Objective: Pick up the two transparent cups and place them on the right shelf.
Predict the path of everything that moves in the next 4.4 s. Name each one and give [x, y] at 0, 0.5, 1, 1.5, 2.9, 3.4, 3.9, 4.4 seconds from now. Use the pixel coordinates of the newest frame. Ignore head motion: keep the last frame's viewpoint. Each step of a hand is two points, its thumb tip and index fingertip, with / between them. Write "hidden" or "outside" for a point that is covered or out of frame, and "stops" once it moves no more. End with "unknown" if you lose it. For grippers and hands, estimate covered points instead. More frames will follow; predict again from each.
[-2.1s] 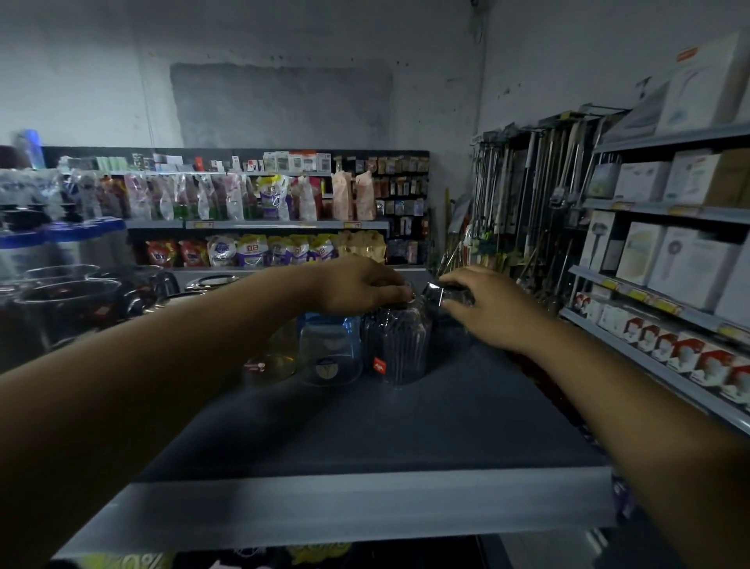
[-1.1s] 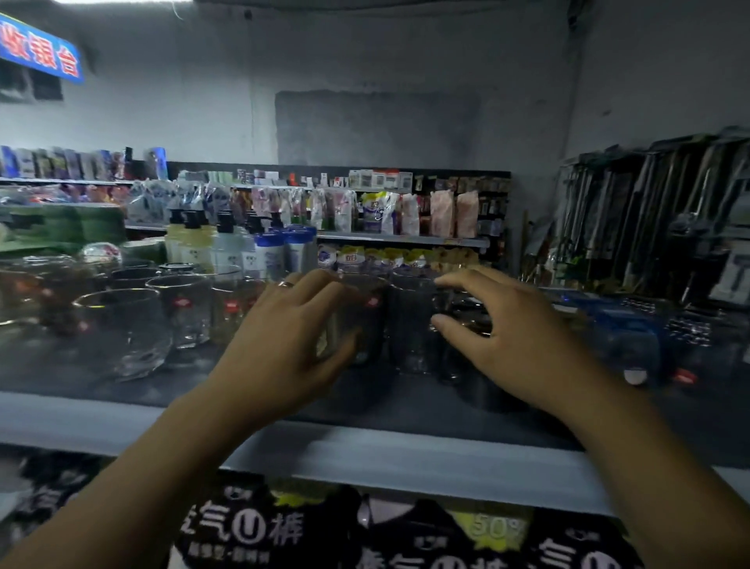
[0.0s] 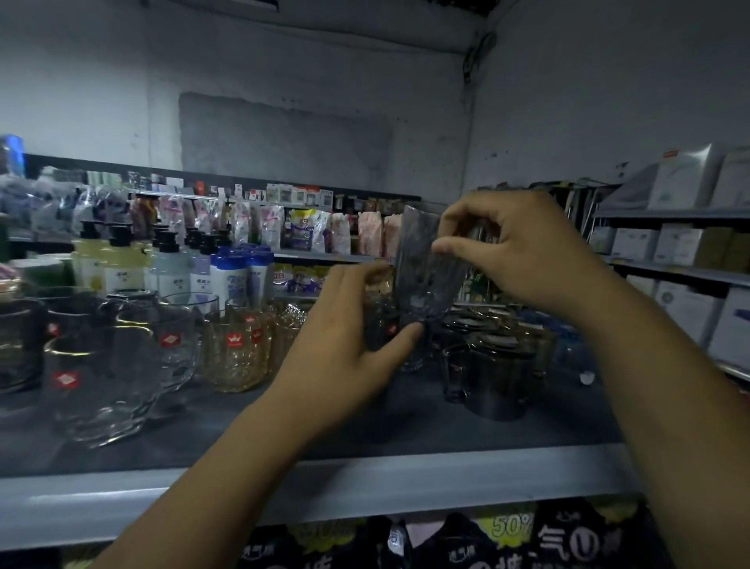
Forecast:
smoky transparent glass mug: [428, 267] [311, 285] [365, 340] [438, 342] [433, 303] [431, 320] [427, 360] [427, 360]
left hand: [422, 330]/[394, 268] [341, 281]/[318, 273] [335, 359]/[323, 315] [400, 379]/[390, 336] [384, 330]/[371, 319] [383, 332]/[370, 318] [379, 335]/[371, 321] [400, 279]/[390, 270]
right hand: [435, 247]/[441, 245] [407, 282]/[408, 265] [408, 331]/[385, 331] [457, 326]/[460, 291] [424, 278]/[424, 255] [409, 299]/[421, 271] [406, 343]/[428, 316] [434, 304]/[423, 279]

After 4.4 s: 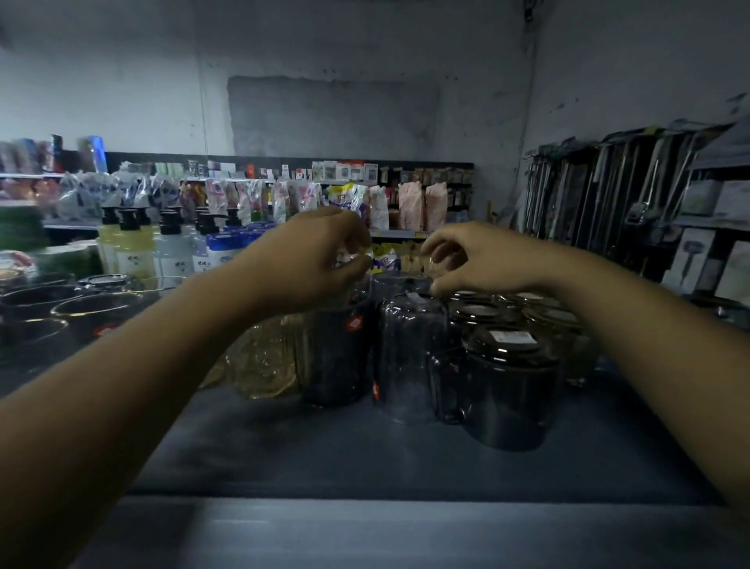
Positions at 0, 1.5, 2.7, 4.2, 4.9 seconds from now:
smoky transparent glass mug: [401, 285] [417, 173] [403, 278] [393, 285] [393, 285]
smoky transparent glass mug: hidden [360, 281] [339, 284] [348, 210] [332, 273]
left hand: [372, 257]/[366, 246] [415, 196]/[370, 166] [379, 272]/[355, 278] [337, 205]/[309, 210] [320, 248]/[335, 224]
right hand: [428, 288]/[419, 255] [448, 165]/[423, 204] [379, 282]/[414, 260] [343, 172]/[362, 189] [309, 280]/[349, 260]

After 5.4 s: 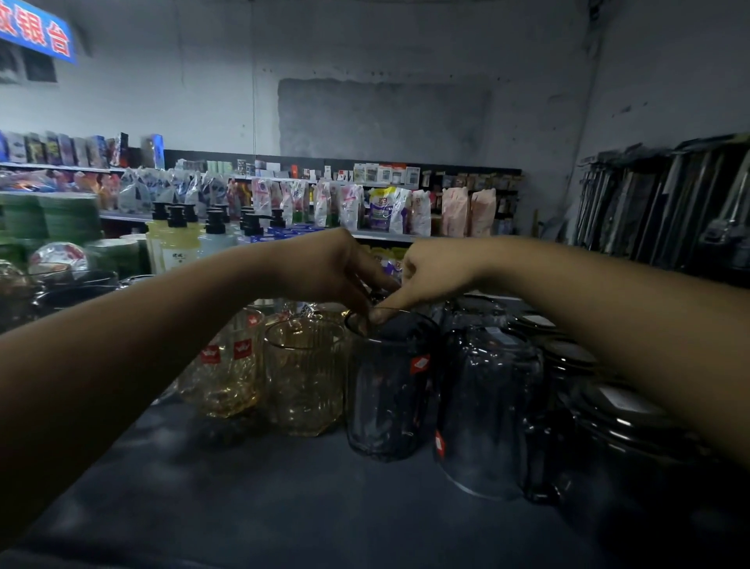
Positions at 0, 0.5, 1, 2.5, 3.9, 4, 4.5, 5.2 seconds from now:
smoky transparent glass mug: [398, 312] [405, 307] [406, 307] [458, 363] stops
smoky transparent glass mug: [390, 385] [390, 385] [390, 385] [380, 262] [395, 388] [399, 394] stops
left hand: [367, 306]/[398, 287] [399, 299]/[416, 291] [401, 301]/[413, 293] [357, 311]/[296, 265] [354, 309]/[349, 296] [374, 292]/[367, 285] [413, 301]/[420, 298] [410, 294]/[416, 299]
right hand: [370, 313]/[417, 303] [470, 322]/[459, 296] [478, 324]/[461, 297] [416, 250]/[408, 242] [356, 395]/[397, 307] [370, 364]/[401, 324] [482, 308]/[461, 301] [474, 316]/[458, 304]

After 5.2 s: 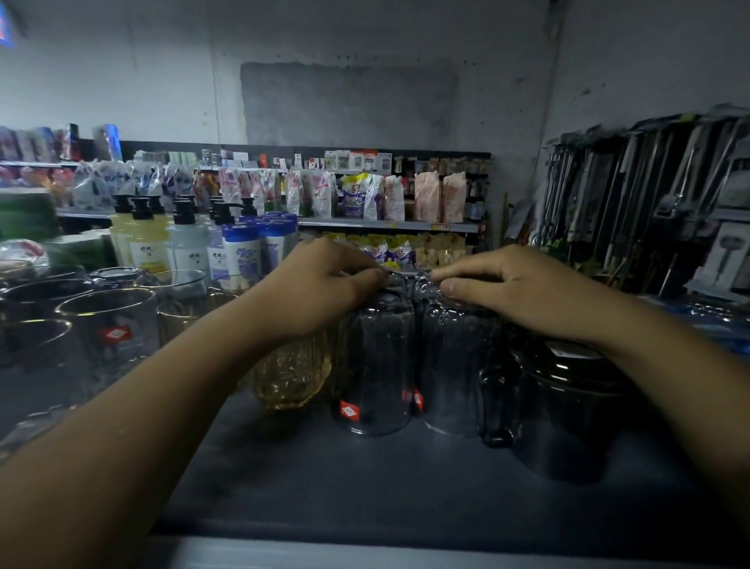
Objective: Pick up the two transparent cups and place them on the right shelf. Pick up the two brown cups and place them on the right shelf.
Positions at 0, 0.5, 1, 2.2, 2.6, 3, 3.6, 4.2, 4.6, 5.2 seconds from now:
smoky transparent glass mug: [459, 366] [457, 363] [457, 363] [453, 344] stops
left hand: [381, 268]/[387, 274] [405, 289]/[396, 283] [384, 369]/[395, 268] [424, 313]/[423, 265] [557, 427]/[499, 359] [557, 431]/[497, 356] [534, 415]/[497, 357] [238, 344]/[239, 304] [207, 269]/[219, 254] [212, 257]/[231, 267]
right hand: [441, 285]/[427, 277] [440, 283]/[426, 280] [453, 357]/[427, 275] [467, 336]/[450, 275] [640, 400]/[644, 348] [590, 449]/[607, 395] [596, 433]/[610, 365] [325, 427]/[333, 358] [231, 270]/[233, 253] [259, 304]/[248, 271]

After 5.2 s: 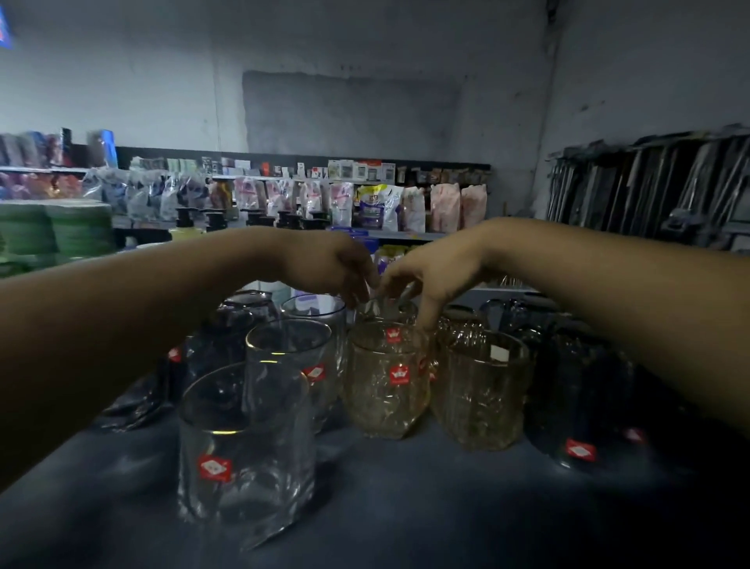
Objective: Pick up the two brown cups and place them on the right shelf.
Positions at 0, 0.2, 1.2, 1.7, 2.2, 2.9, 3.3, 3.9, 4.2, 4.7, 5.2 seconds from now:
brown faceted glass mug: [387, 319] [387, 314] [388, 297] [377, 264] [388, 229] [388, 312] [384, 323] [391, 320] [390, 319] hidden hidden
left hand: [353, 282]/[372, 292] [353, 283]/[374, 290] [369, 293]/[382, 268] [380, 278]/[380, 226] [388, 256]/[357, 226] [368, 275]/[380, 270] [375, 301]/[385, 307] [372, 314]/[392, 306] [375, 313]/[394, 306] [485, 329]/[485, 308] [509, 390]/[492, 379]
right hand: [419, 333]/[381, 295] [420, 332]/[381, 296] [382, 298]/[373, 269] [380, 219]/[401, 201] [379, 217]/[379, 224] [358, 321]/[397, 299] [357, 317]/[390, 321] [466, 330]/[438, 309] [461, 328]/[434, 305] [499, 329]/[473, 297] [576, 446]/[568, 423]

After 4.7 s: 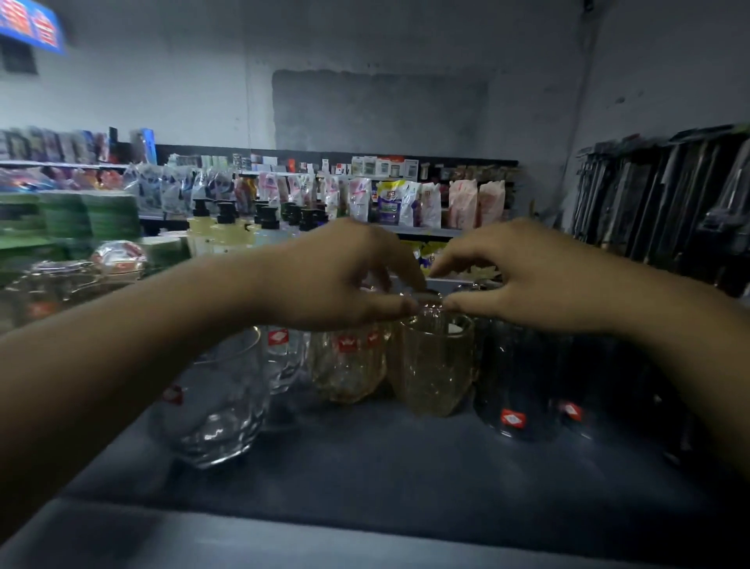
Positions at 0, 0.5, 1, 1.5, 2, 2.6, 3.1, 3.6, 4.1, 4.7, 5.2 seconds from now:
brown ribbed glass mug: [436, 361] [430, 367] [449, 391] [499, 401] [460, 409] [440, 386] [426, 360] [422, 359] hidden hidden [402, 345]
brown faceted glass mug: [348, 361] [348, 361] [348, 361] [348, 361] [348, 361] [363, 350] [367, 391] [365, 385] [359, 342] [380, 393] [345, 403]
left hand: [418, 300]/[428, 284] [448, 359]/[437, 350] [445, 402]/[434, 403] [476, 503]/[472, 498] [371, 406]/[353, 382] [367, 352]/[368, 330] [390, 372]/[368, 361] [386, 374]/[363, 354] [315, 354]/[325, 363] [262, 448]/[274, 435] [298, 444]/[301, 392]
right hand: [438, 303]/[422, 275] [476, 398]/[470, 378] [491, 392]/[493, 422] [524, 402]/[500, 357] [422, 434]/[468, 332] [422, 405]/[449, 338] [413, 372]/[432, 317] [417, 369]/[434, 309] [416, 325]/[416, 327] [337, 369]/[382, 334] [336, 353]/[380, 311]

